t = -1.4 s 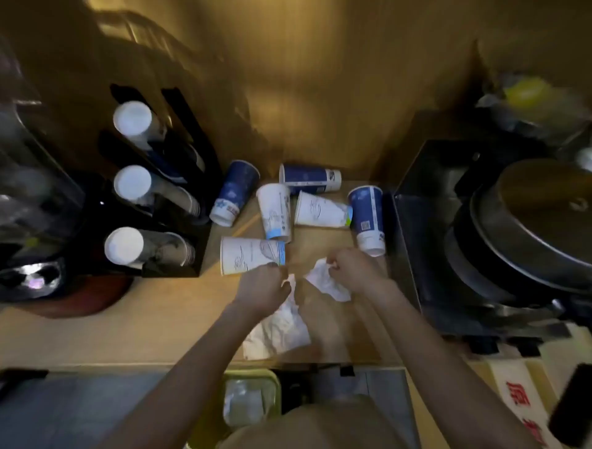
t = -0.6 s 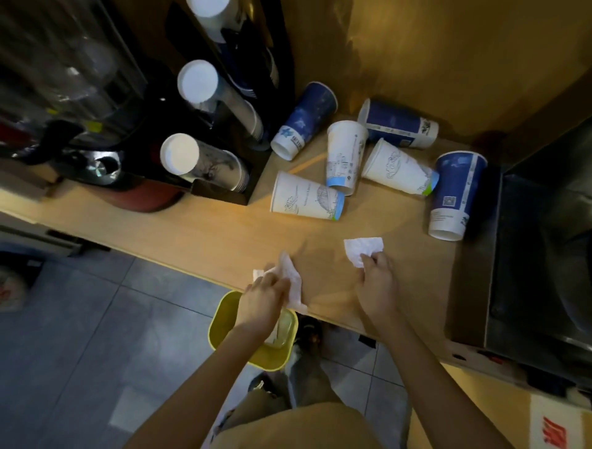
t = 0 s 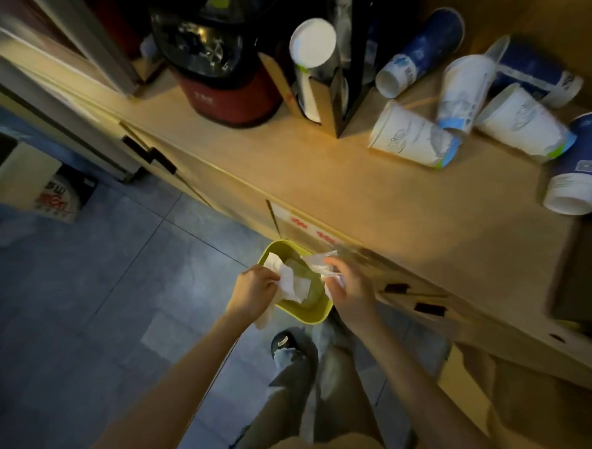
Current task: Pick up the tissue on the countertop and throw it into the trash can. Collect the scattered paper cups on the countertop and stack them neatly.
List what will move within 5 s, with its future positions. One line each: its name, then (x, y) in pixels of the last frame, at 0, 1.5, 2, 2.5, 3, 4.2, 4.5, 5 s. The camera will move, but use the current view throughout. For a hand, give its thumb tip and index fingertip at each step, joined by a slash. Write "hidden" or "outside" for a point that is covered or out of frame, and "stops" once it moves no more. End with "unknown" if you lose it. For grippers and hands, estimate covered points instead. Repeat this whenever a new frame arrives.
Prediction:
large white tissue: (282, 280) (291, 277) (296, 281) (296, 281) (296, 281) hidden hidden hidden
small white tissue: (324, 267) (305, 274) (317, 281) (317, 281) hidden hidden hidden hidden
white paper cup with blue base: (413, 136) (413, 136) (413, 136) (413, 136) (413, 136) (407, 148) (454, 69) (554, 75)
white paper cup with blue base: (464, 93) (464, 93) (464, 93) (464, 93) (464, 93) (476, 142) (467, 142) (472, 155)
left hand: (270, 281)/(278, 276) (286, 275)/(285, 281) (323, 192)/(320, 198) (474, 88)/(469, 72) (396, 154)/(416, 95) (379, 159)/(400, 107) (450, 91)/(456, 3) (591, 94)/outside
right hand: (330, 276)/(324, 263) (303, 269)/(303, 264) (333, 192)/(334, 200) (520, 71)/(513, 66) (466, 111)/(472, 128) (453, 167)/(473, 152) (445, 166)/(468, 151) (444, 167)/(469, 151)

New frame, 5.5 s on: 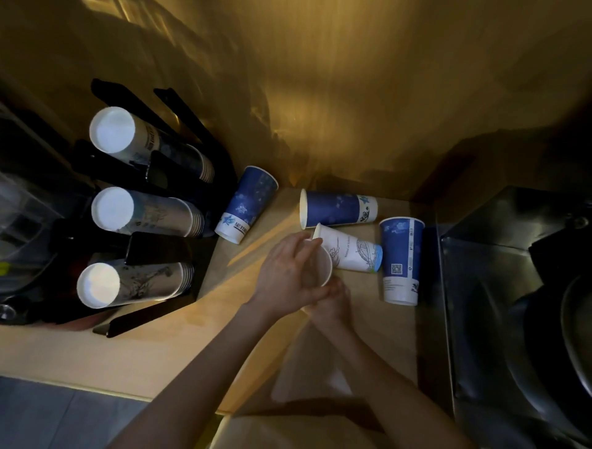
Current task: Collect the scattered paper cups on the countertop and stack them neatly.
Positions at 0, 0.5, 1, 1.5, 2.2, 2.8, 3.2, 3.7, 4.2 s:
white paper cup with blue base: (314, 264) (306, 265) (305, 266) (308, 274) hidden hidden hidden hidden hidden
white paper cup with green and blue base: (350, 250) (333, 243) (331, 240) (327, 207) (305, 253) (312, 263) (369, 284) (373, 287) (373, 287)
blue paper cup: (401, 259) (401, 259) (401, 259) (401, 259) (401, 259) (401, 259) (401, 259) (401, 259) (399, 245)
blue paper cup: (338, 208) (338, 208) (338, 208) (338, 208) (338, 208) (338, 208) (338, 208) (338, 208) (348, 216)
left hand: (331, 290)/(318, 239) (330, 287)/(293, 233) (328, 288)/(283, 237) (331, 287)/(287, 239) (329, 285)/(283, 246) (337, 288)/(297, 240) (386, 320)/(354, 250) (383, 324)/(356, 248) (342, 222)/(330, 187)
right hand: (300, 305)/(317, 277) (339, 254)/(340, 239) (328, 264)/(339, 228) (315, 237)/(339, 186) (292, 285)/(325, 225) (331, 256)/(329, 243) (393, 275)/(395, 271) (404, 270)/(400, 274) (396, 227)/(421, 219)

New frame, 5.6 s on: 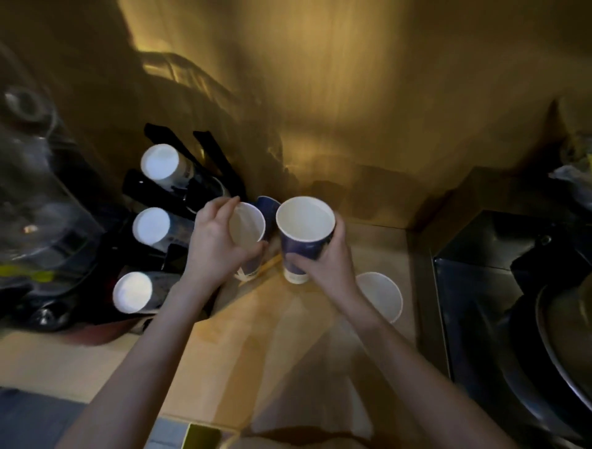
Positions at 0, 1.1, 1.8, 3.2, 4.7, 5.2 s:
blue paper cup: (303, 239) (290, 305) (298, 275) (301, 276) (300, 278) (260, 241)
blue paper cup: (246, 236) (284, 276) (300, 247) (302, 252) hidden hidden
blue paper cup: (267, 211) (267, 211) (267, 211) (260, 182) (302, 248) (261, 240)
left hand: (265, 244)/(235, 197) (305, 294)/(279, 245) (295, 254)/(278, 225) (263, 228)/(260, 218) (314, 269)/(288, 223) (221, 225)/(263, 257)
right hand: (285, 259)/(324, 211) (267, 316)/(292, 270) (285, 269)/(314, 241) (286, 280)/(318, 245) (285, 281)/(316, 244) (272, 261)/(282, 205)

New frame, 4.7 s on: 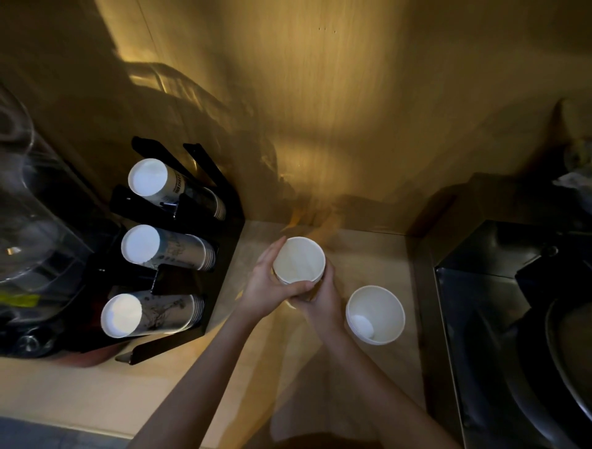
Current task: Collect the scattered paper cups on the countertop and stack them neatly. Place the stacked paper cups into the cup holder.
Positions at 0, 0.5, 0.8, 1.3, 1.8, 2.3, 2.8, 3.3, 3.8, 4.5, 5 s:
white paper cup with blue base: hidden hidden hidden hidden hidden hidden hidden hidden hidden (354, 340) (292, 250)
white paper cup with green and blue base: (375, 315) (375, 315) (375, 315) (375, 315) (375, 315) (375, 315) (375, 315) (375, 315) (375, 315) (370, 322) (290, 298)
blue paper cup: (298, 292) (253, 260) (210, 230) (127, 165) (84, 99) (134, 151) (154, 169) (154, 179) stops
blue paper cup: (299, 261) (257, 254) (208, 281) hidden hidden hidden hidden hidden hidden hidden hidden
left hand: (312, 284)/(285, 236) (213, 243)/(258, 275) (155, 263)/(220, 274) (121, 281)/(77, 199) (37, 138)/outside (111, 145)/(62, 78) (169, 175)/(137, 143) (188, 185)/(171, 143) (350, 282)/(341, 239) (345, 315)/(350, 313) (258, 256)/(300, 289)
right hand: (282, 296)/(313, 255) (268, 277)/(277, 219) (218, 261)/(212, 213) (96, 267)/(129, 193) (85, 178)/(131, 108) (140, 200)/(164, 142) (168, 175)/(165, 155) (189, 188)/(186, 169) (365, 280)/(378, 241) (392, 329)/(386, 324) (317, 291)/(324, 283)

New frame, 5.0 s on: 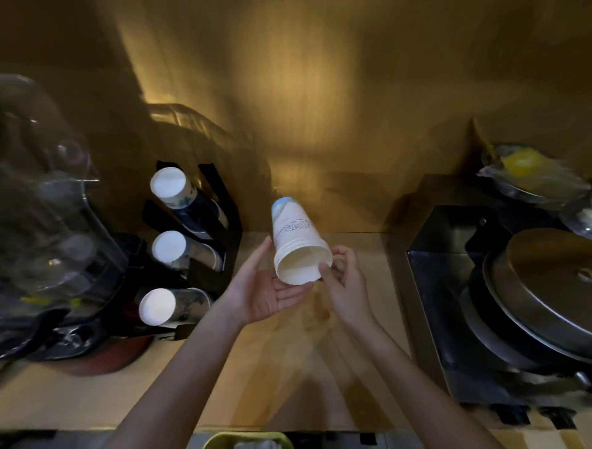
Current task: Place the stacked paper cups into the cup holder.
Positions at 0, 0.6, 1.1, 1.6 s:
white paper cup with blue base: (298, 236) (193, 259) (112, 301) (137, 298)
left hand: (275, 239)/(305, 268) (199, 316)/(166, 268) (94, 324)/(56, 251) (136, 316)/(116, 270)
right hand: (320, 265)/(326, 256) (179, 316)/(198, 265) (125, 338)/(158, 280) (150, 320)/(165, 284)

